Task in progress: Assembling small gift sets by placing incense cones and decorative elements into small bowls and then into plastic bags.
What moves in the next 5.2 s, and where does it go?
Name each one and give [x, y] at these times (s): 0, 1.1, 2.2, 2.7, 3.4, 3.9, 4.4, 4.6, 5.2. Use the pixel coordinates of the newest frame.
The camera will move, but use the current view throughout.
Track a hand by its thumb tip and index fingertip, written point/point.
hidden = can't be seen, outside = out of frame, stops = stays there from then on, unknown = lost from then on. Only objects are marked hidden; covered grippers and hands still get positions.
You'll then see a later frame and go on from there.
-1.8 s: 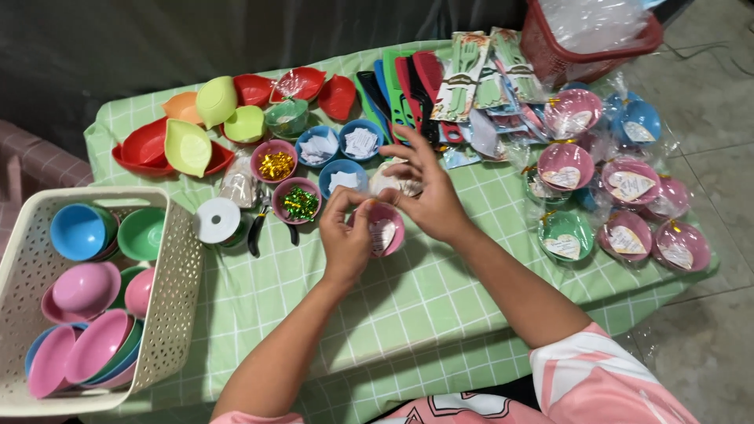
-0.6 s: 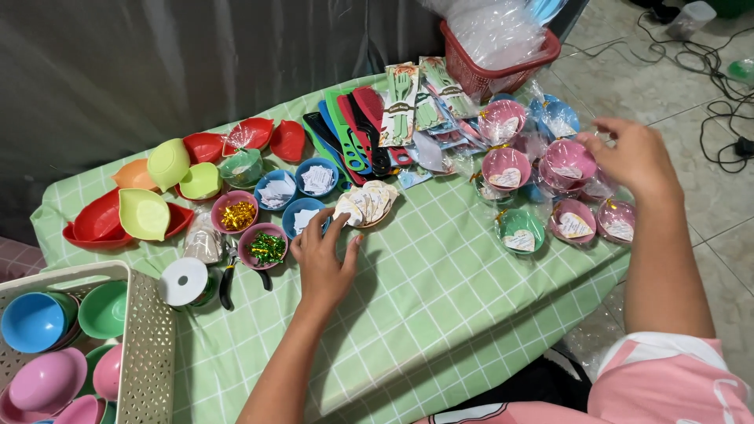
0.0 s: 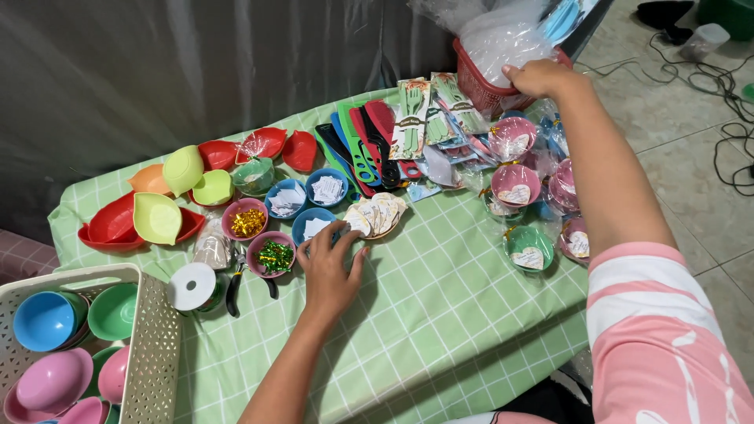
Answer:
clear plastic bag: hidden [527, 40] [353, 189] [341, 191] [337, 228] [337, 226] [380, 296] [382, 303] [371, 304]
left hand: [364, 251]/[360, 234] [362, 249]/[359, 236] [314, 222]/[311, 221] [318, 226]/[308, 213] [303, 226]/[291, 208] [305, 224]/[296, 208] [344, 260]/[350, 253] [344, 262]/[350, 258] [252, 293]/[251, 258]
right hand: [502, 65]/[521, 75] [538, 16]/[559, 19] [379, 162]/[381, 129] [370, 177]/[374, 167] [375, 231]/[362, 185] [371, 230]/[362, 175] [362, 249]/[360, 244] [365, 257]/[355, 243] [367, 252]/[369, 247]

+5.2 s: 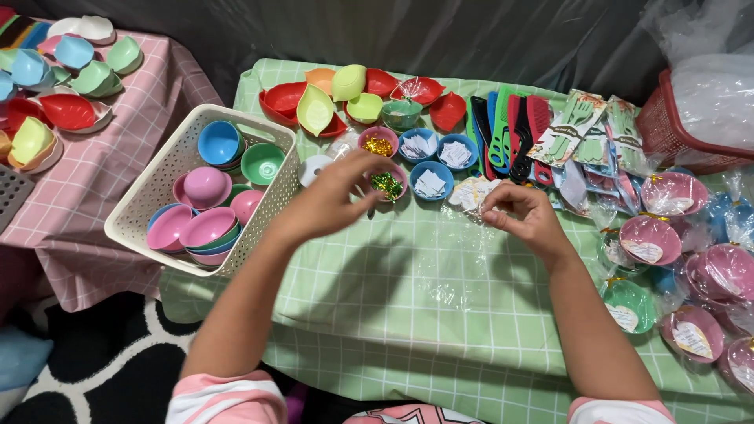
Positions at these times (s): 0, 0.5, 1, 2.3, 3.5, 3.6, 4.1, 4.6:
clear plastic bag: [456, 261] [452, 250] [464, 253] [467, 249] [454, 244] [456, 245] [457, 252] [463, 265]
small pink bowl: [206, 185] [213, 186] [365, 144] [461, 179] [445, 181] [447, 182] [454, 194] [461, 206]
heart-shaped paper tag: hidden hidden hidden hidden [488, 189] [497, 186] [516, 168] [472, 189]
left hand: [375, 196]/[388, 168] [237, 195]/[201, 165] [359, 168]/[351, 113] [447, 194]/[436, 149] [434, 190]/[436, 159] [436, 192]/[437, 160] [444, 203]/[448, 171] [453, 218]/[459, 182]
right hand: [478, 217]/[480, 214] [481, 206]/[479, 203] [477, 202]/[470, 212] [479, 186]/[484, 157] [491, 182]/[489, 174] [506, 173]/[504, 168] [515, 171]/[537, 152] [471, 187]/[465, 186]

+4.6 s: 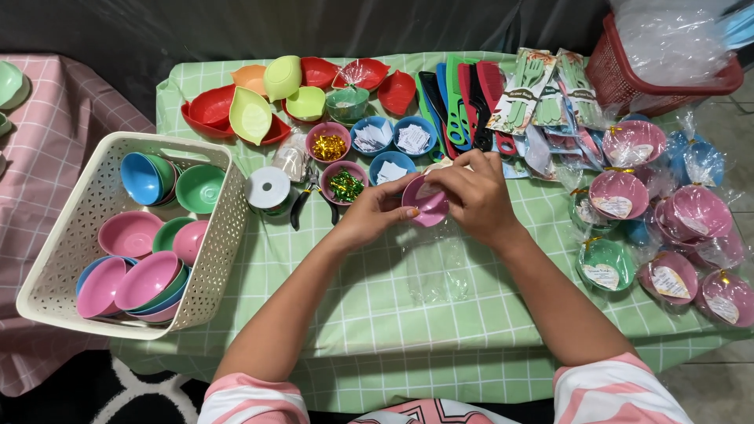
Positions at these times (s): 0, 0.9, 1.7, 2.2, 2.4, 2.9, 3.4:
clear plastic bag: [438, 259] [453, 254] [423, 246] [442, 256] [446, 254] [401, 248] [392, 246]
small pink bowl: [425, 200] [434, 193] [421, 196] [426, 214] [430, 219] [402, 237] [390, 257]
heart-shaped paper tag: [434, 180] [428, 189] [419, 189] [422, 208] [426, 216] [404, 231] [396, 250]
left hand: [420, 212]/[419, 172] [420, 204]/[418, 161] [403, 183]/[408, 167] [406, 197]/[398, 199] [410, 197]/[400, 196] [401, 187]/[389, 187] [398, 184]/[387, 184]
right hand: [432, 178]/[425, 179] [441, 178]/[433, 156] [442, 185]/[434, 163] [445, 177]/[445, 187] [446, 175]/[443, 185] [415, 219]/[419, 208] [408, 221]/[416, 223]

